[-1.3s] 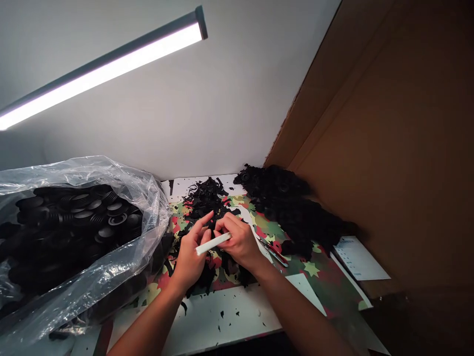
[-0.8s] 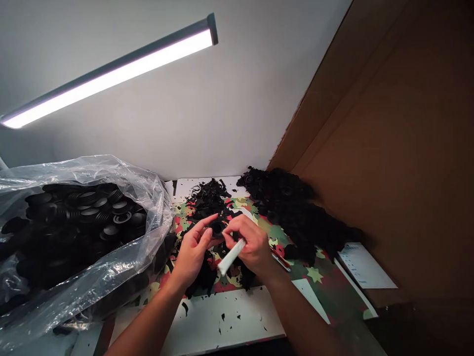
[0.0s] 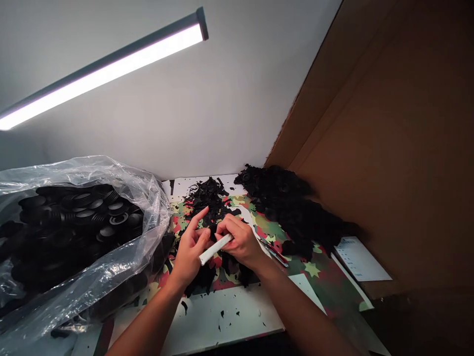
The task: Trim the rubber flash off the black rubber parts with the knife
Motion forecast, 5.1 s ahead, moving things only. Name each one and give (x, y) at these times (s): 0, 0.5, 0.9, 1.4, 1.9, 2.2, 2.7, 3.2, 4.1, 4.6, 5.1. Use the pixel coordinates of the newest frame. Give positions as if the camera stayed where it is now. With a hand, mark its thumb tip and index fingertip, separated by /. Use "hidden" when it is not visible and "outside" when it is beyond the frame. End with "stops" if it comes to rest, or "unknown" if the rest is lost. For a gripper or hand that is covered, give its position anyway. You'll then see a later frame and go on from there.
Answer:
white-handled knife: (218, 246) (241, 250) (210, 246) (209, 243) (243, 236) (261, 211) (225, 236) (243, 222) (232, 232) (245, 214) (251, 199)
black ribbed rubber part: hidden hidden hidden hidden hidden hidden hidden (222, 220) (220, 230) (219, 230) (219, 236)
left hand: (212, 227)/(208, 208) (212, 226)/(212, 209) (212, 228)/(210, 211) (210, 226)/(206, 208) (203, 228)/(205, 211) (116, 219)/(114, 199) (207, 228)/(217, 218) (223, 228)/(216, 211) (228, 232)/(228, 228) (224, 231)/(223, 230) (227, 235)/(226, 233)
right hand: (217, 231)/(221, 239) (227, 228)/(225, 233) (217, 230)/(212, 235) (215, 226)/(213, 234) (237, 216)/(233, 221) (257, 208)/(257, 213) (223, 235)/(223, 233) (234, 218)/(231, 221) (234, 224)/(230, 231) (236, 213)/(236, 214) (239, 207)/(238, 216)

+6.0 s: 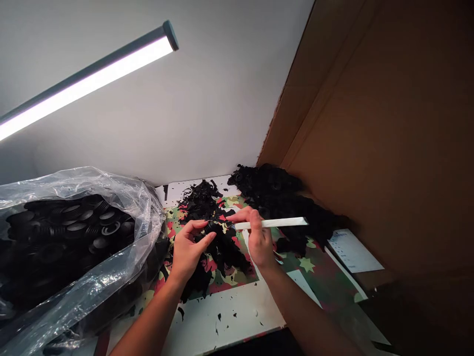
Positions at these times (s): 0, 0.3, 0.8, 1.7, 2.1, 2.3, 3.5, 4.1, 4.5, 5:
white-handled knife: (268, 223) (248, 244) (248, 240) (243, 245) (233, 258) (235, 239) (240, 222) (226, 237) (229, 230) (230, 226)
black ribbed rubber part: (210, 230) (208, 228) (208, 228) (208, 227) (205, 229) (214, 232) (205, 215) (210, 220) (192, 212) (205, 228)
left hand: (214, 233)/(208, 226) (211, 232)/(205, 225) (211, 233)/(206, 226) (212, 231)/(208, 223) (211, 232)/(208, 226) (215, 236)/(212, 229) (206, 220)/(209, 207) (211, 212)/(207, 221) (190, 204)/(189, 211) (216, 233)/(208, 220)
right hand: (250, 211)/(225, 221) (221, 230)/(221, 230) (220, 230)/(220, 234) (218, 229)/(216, 236) (213, 236)/(208, 238) (225, 220)/(218, 222) (220, 215)/(228, 227) (214, 225)/(221, 232) (218, 227)/(227, 242) (208, 223)/(215, 233)

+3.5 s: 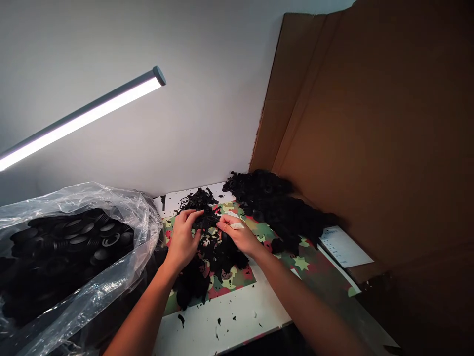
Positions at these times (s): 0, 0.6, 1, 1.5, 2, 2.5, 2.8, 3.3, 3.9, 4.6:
white-handled knife: (235, 226) (222, 241) (225, 235) (226, 231) (226, 226) (210, 252) (216, 236) (249, 223) (233, 254) (235, 243)
black ribbed rubber part: (201, 222) (206, 226) (189, 219) (202, 234) (195, 236) (199, 239) stops
left hand: (203, 226)/(206, 214) (206, 219)/(204, 227) (186, 211)/(186, 219) (212, 237)/(204, 226) (201, 237)/(198, 232) (203, 235)/(201, 230) (204, 238)/(203, 234) (201, 236)/(201, 236) stops
right hand: (215, 221)/(224, 232) (211, 231)/(217, 237) (214, 233)/(224, 247) (204, 228)/(211, 238) (201, 233)/(204, 234) (208, 233)/(200, 237) (219, 223)/(215, 229) (239, 210)/(219, 225) (210, 242)/(208, 248) (216, 230)/(210, 233)

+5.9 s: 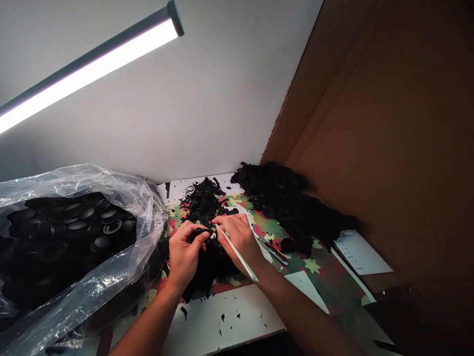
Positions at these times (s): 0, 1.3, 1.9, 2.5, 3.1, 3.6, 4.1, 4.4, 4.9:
white-handled knife: (236, 251) (243, 219) (252, 211) (247, 249) (241, 219) (246, 226) (240, 218) (222, 232) (237, 215)
black ribbed rubber part: (204, 233) (213, 235) (204, 227) (210, 234) (213, 234) (213, 232) hidden hidden hidden
left hand: (207, 230)/(207, 232) (220, 240)/(214, 227) (195, 221)/(210, 221) (202, 231)/(214, 224) (222, 239)/(215, 222) (215, 237)/(213, 222) (98, 228)/(103, 215) (196, 244)/(203, 244) (219, 248)/(218, 240)
right hand: (220, 227)/(213, 228) (219, 228)/(225, 239) (238, 210)/(232, 227) (219, 240)/(215, 234) (219, 226)/(226, 236) (220, 229)/(223, 238) (228, 220)/(235, 232) (214, 246)/(216, 244) (224, 216)/(224, 230)

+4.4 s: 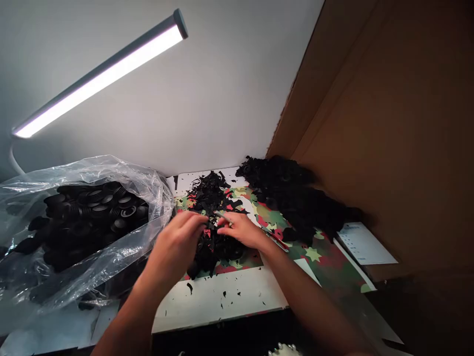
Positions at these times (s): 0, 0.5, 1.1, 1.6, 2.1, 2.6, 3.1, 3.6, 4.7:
white-handled knife: (224, 219) (239, 203) (232, 207) (233, 211) (223, 218) (238, 205) (238, 211) (237, 217) (256, 200)
black ribbed rubber part: hidden (221, 228) (215, 213) (213, 219) (213, 222) (221, 223) (216, 213) (215, 217) (210, 214)
left hand: (200, 225)/(206, 225) (222, 234)/(221, 225) (213, 211)/(203, 197) (222, 223)/(221, 213) (223, 225)/(221, 221) (224, 221)/(223, 219) (223, 219)/(220, 209) (223, 220)/(219, 217) (216, 215)/(212, 213)
right hand: (217, 231)/(219, 229) (226, 203)/(227, 216) (214, 219)/(222, 214) (218, 220)/(221, 218) (218, 217)/(226, 226) (228, 202)/(233, 215) (221, 212)/(218, 212) (224, 215)/(216, 213) (239, 197)/(231, 210)

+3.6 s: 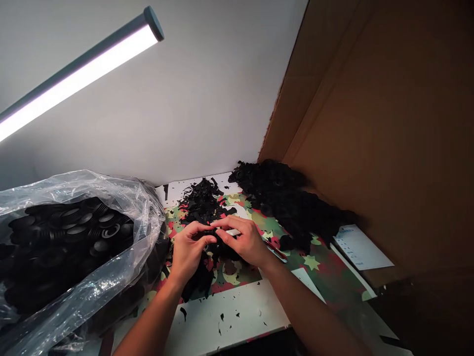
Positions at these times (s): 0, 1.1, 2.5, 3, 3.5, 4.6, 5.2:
white-handled knife: (233, 232) (251, 211) (244, 214) (242, 248) (232, 259) (209, 259) (209, 250)
black ribbed rubber part: (209, 233) (204, 229) (204, 226) (203, 226) (199, 231) (205, 231) (207, 233)
left hand: (217, 235)/(213, 232) (209, 231)/(206, 228) (209, 232)/(205, 221) (206, 231)/(201, 224) (207, 231)/(202, 226) (198, 223)/(190, 239) (203, 238)/(214, 230)
right hand: (218, 231)/(210, 229) (233, 210)/(225, 224) (232, 212)/(230, 218) (217, 234)/(217, 235) (213, 238)/(205, 239) (202, 238)/(199, 226) (217, 231)/(211, 238)

